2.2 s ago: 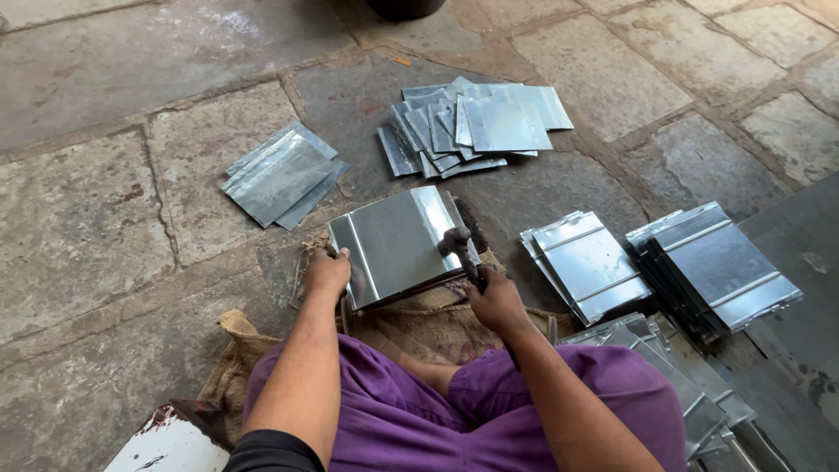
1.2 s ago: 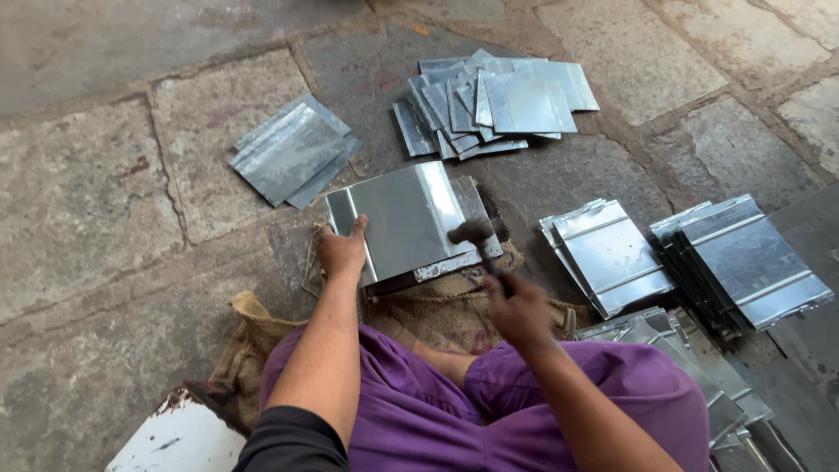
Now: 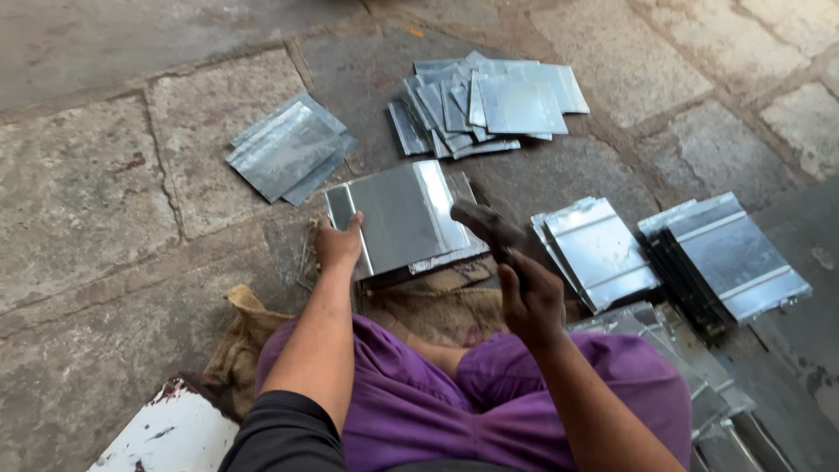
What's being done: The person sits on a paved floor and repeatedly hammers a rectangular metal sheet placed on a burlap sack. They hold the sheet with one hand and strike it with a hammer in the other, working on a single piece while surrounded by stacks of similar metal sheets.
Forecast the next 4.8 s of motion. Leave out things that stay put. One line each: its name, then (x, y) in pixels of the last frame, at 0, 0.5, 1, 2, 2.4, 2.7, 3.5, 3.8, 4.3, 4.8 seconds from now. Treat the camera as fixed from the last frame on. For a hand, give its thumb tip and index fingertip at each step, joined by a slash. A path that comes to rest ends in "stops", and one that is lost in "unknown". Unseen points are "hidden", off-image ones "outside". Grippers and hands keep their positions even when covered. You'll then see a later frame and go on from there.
claw hammer: (498, 244) (626, 233) (512, 228) (515, 247) (703, 207) (480, 242) (557, 192) (539, 237) (696, 242) (713, 211)
right hand: (502, 271)/(499, 269) (610, 273)/(597, 260) (519, 263)/(513, 253) (485, 271)/(487, 260) (590, 254)/(584, 246) (489, 268)/(491, 261) (546, 246)/(553, 231) (517, 258)/(515, 254) (555, 253)/(561, 239) (585, 260)/(600, 232)

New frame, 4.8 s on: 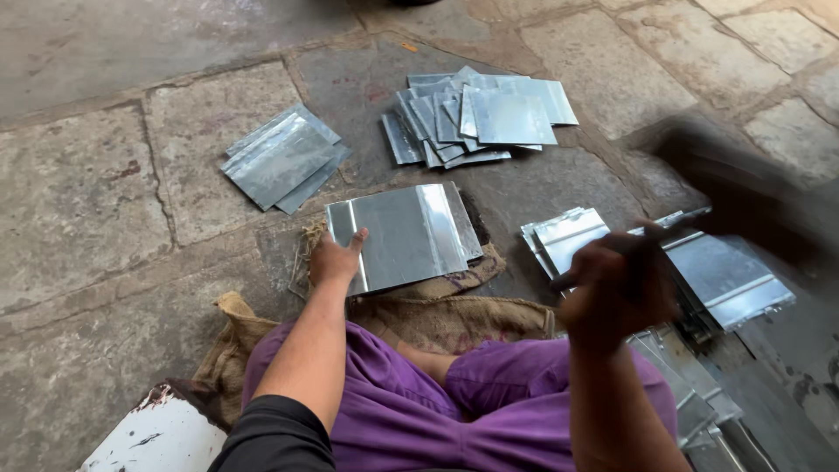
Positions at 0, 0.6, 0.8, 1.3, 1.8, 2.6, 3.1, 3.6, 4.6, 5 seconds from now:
ridged metal sheet: (396, 237) (392, 239) (391, 244) stops
claw hammer: (695, 220) (647, 200) (523, 233) (591, 255) (540, 228) (462, 234) (461, 247) (701, 304) (559, 170) (450, 243)
right hand: (575, 266)/(589, 239) (570, 254)/(566, 251) (484, 269)/(486, 266) (520, 271)/(524, 258) (514, 265)/(521, 250) (468, 272)/(470, 263) (472, 280)/(475, 267) (564, 272)/(557, 258) (550, 230)/(545, 209) (472, 266)/(470, 264)

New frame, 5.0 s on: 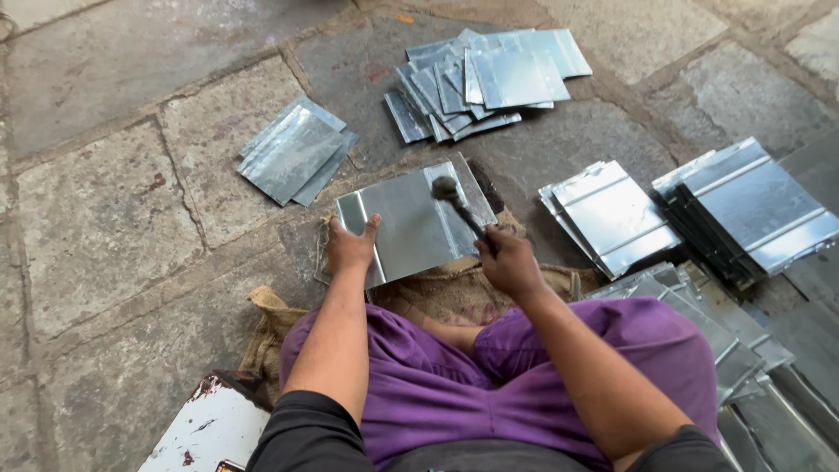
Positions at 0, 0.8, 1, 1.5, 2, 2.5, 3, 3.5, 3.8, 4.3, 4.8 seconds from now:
claw hammer: (463, 211) (547, 111) (593, 163) (698, 87) (525, 105) (471, 179) (461, 196) (455, 197) (512, 115) (465, 199) (498, 197)
right hand: (487, 231)/(486, 230) (534, 181)/(536, 163) (533, 206)/(528, 202) (596, 176)/(604, 148) (526, 183)/(526, 172) (491, 216)/(497, 199) (484, 219)/(486, 210) (477, 226)/(480, 209) (513, 194)/(521, 166) (482, 218)/(486, 194) (496, 226)/(489, 205)

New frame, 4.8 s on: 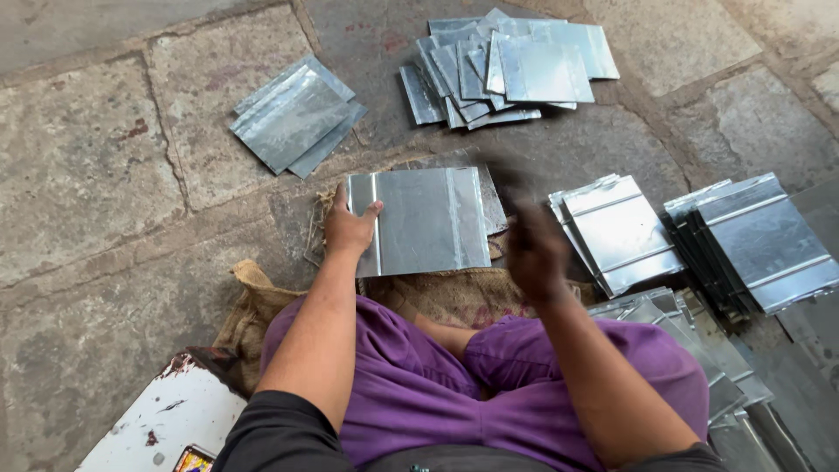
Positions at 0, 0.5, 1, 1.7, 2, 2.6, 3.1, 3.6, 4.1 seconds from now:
ridged metal sheet: (418, 222) (420, 219) (424, 221) (423, 215) (422, 215) (422, 215) (418, 214) (409, 211) (410, 193)
claw hammer: (516, 199) (582, 180) (611, 170) (477, 204) (502, 200) (612, 183) (536, 208) (509, 219) (530, 219)
left hand: (380, 205)/(338, 184) (380, 200)/(339, 182) (380, 200)/(352, 188) (374, 197)/(353, 196) (374, 196)/(355, 198) (375, 195)/(359, 198) (368, 194)/(353, 201) (357, 193)/(345, 200) (356, 186)/(352, 191)
right hand: (510, 229)/(505, 206) (531, 218)/(531, 202) (555, 219)/(561, 201) (506, 234)/(504, 213) (508, 236)/(508, 215) (567, 218)/(571, 208) (531, 241)/(537, 221) (521, 255)/(527, 229) (532, 247)/(538, 237)

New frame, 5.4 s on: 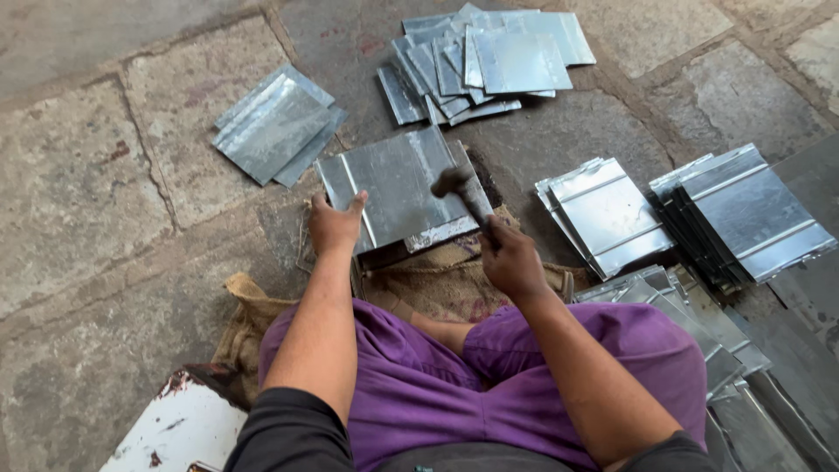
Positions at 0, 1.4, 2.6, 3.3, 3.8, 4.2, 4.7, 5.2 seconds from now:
ridged metal sheet: (391, 189) (399, 202) (395, 207) (372, 201) (400, 226) (396, 220) (404, 215) (398, 203)
claw hammer: (473, 203) (475, 168) (523, 227) (550, 235) (554, 234) (545, 231) (508, 223) (514, 223)
left hand: (367, 196)/(325, 200) (368, 204)/(321, 200) (339, 207)/(336, 213) (341, 209)/(332, 203) (491, 218)/(449, 183) (475, 206)/(440, 179) (328, 212)/(317, 226) (355, 202)/(337, 214)
right hand: (488, 232)/(490, 213) (479, 201)/(479, 190) (534, 256)/(538, 243) (540, 245)/(536, 251) (541, 249)/(538, 253) (534, 249)/(530, 250) (514, 255)/(523, 239) (516, 249)/(523, 243)

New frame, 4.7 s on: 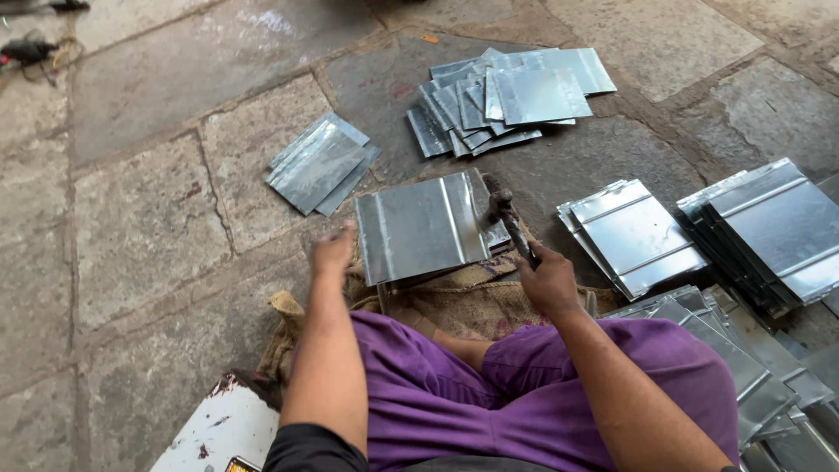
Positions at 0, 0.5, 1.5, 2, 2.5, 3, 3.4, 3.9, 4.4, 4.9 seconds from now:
ridged metal sheet: (422, 227) (416, 216) (404, 210) (403, 210) (409, 217) (406, 217) (406, 225) (412, 227) (407, 234) (405, 234)
claw hammer: (513, 228) (520, 228) (530, 200) (490, 226) (748, 235) (707, 124) (499, 223) (718, 244) (576, 152) (496, 167)
left hand: (353, 224)/(346, 238) (376, 216)/(362, 227) (373, 202)/(340, 205) (373, 202)/(340, 199) (379, 205)/(348, 207) (375, 208)/(345, 208) (374, 213)/(343, 204) (376, 215)/(346, 216) (372, 222)/(343, 223) (370, 223)/(340, 226)
right hand: (519, 258)/(529, 243) (521, 253)/(530, 248) (545, 223)/(541, 225) (517, 242)/(516, 241) (695, 232)/(693, 198) (643, 200)/(629, 197) (512, 239)/(510, 239) (610, 234)/(604, 208) (546, 199)/(542, 183) (506, 206)/(503, 196)

